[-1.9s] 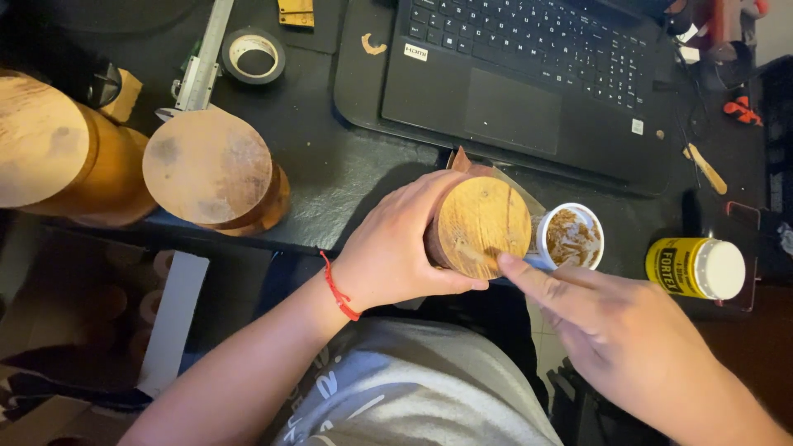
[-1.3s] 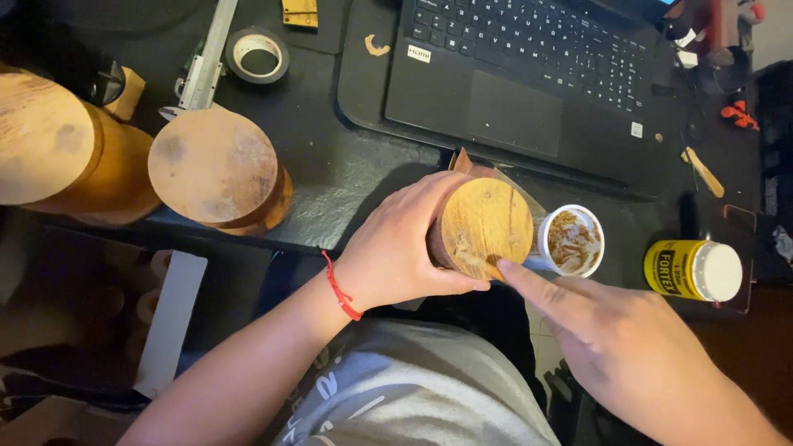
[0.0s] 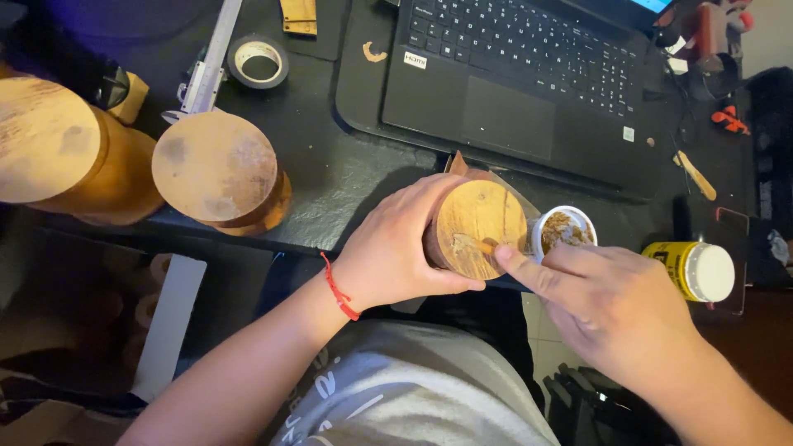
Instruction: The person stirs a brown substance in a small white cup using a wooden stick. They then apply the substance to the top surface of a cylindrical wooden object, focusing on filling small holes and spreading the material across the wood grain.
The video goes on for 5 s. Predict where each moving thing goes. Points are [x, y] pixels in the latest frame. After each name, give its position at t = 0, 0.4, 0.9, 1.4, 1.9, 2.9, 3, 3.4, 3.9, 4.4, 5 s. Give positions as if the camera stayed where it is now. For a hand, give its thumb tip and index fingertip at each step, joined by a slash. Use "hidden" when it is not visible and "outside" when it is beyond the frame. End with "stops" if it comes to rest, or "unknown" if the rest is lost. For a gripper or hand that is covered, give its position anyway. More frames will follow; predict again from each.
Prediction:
long thin wooden stick: [491, 249] [501, 252] [490, 259] [491, 251] [495, 260] [648, 244] [699, 207] [592, 233] [656, 272] [585, 219] [598, 249]
right hand: [548, 278]/[500, 251] [571, 290]/[524, 251] [567, 303]/[501, 264] [543, 298]/[502, 257] [540, 288]/[503, 265] [721, 228]/[632, 261] [672, 200]/[584, 227] [722, 222]/[598, 223] [608, 259]/[559, 267] [516, 188]/[542, 231] [537, 229]/[537, 252]

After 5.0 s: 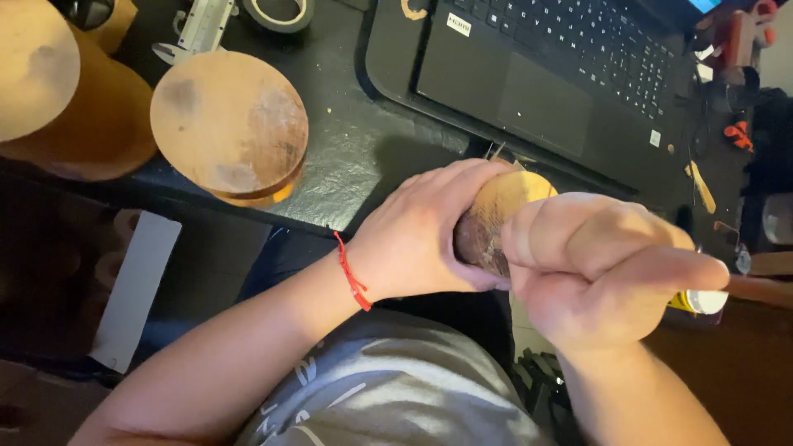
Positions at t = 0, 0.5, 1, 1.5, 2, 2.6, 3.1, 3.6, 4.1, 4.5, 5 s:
long thin wooden stick: [743, 289] [584, 227] [682, 240] [620, 307] [658, 347] [676, 253] [696, 224] [738, 246] [771, 316] [531, 292] [551, 257]
left hand: [506, 283]/[513, 173] [508, 292]/[513, 174] [512, 294]/[520, 163] [552, 337]/[541, 230] [655, 373]/[657, 348] [499, 292]/[509, 166] [495, 289]/[502, 173] [498, 292]/[508, 174] [504, 295]/[522, 175] [505, 296]/[518, 174] [502, 296]/[511, 178]
right hand: [706, 264]/[617, 269] outside/[737, 202] outside/[701, 246] [675, 284]/[630, 300] [656, 334]/[623, 326] [580, 232]/[565, 223] [576, 231]/[560, 229] [677, 239]/[640, 253] [689, 319]/[696, 278] [578, 325]/[557, 293] [595, 288]/[582, 264]

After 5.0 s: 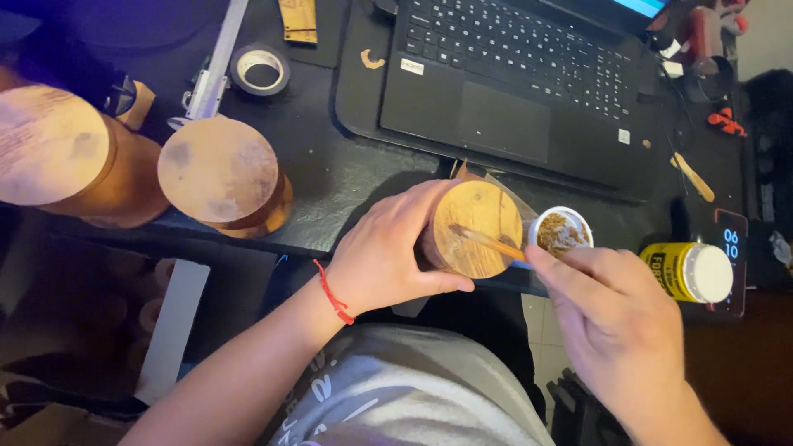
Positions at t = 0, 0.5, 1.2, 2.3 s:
long thin wooden stick: [508, 250] [497, 263] [518, 264] [514, 255]
right hand: [553, 274]/[532, 252] [546, 296]/[515, 256] [550, 279]/[543, 308] [533, 272]/[538, 255]

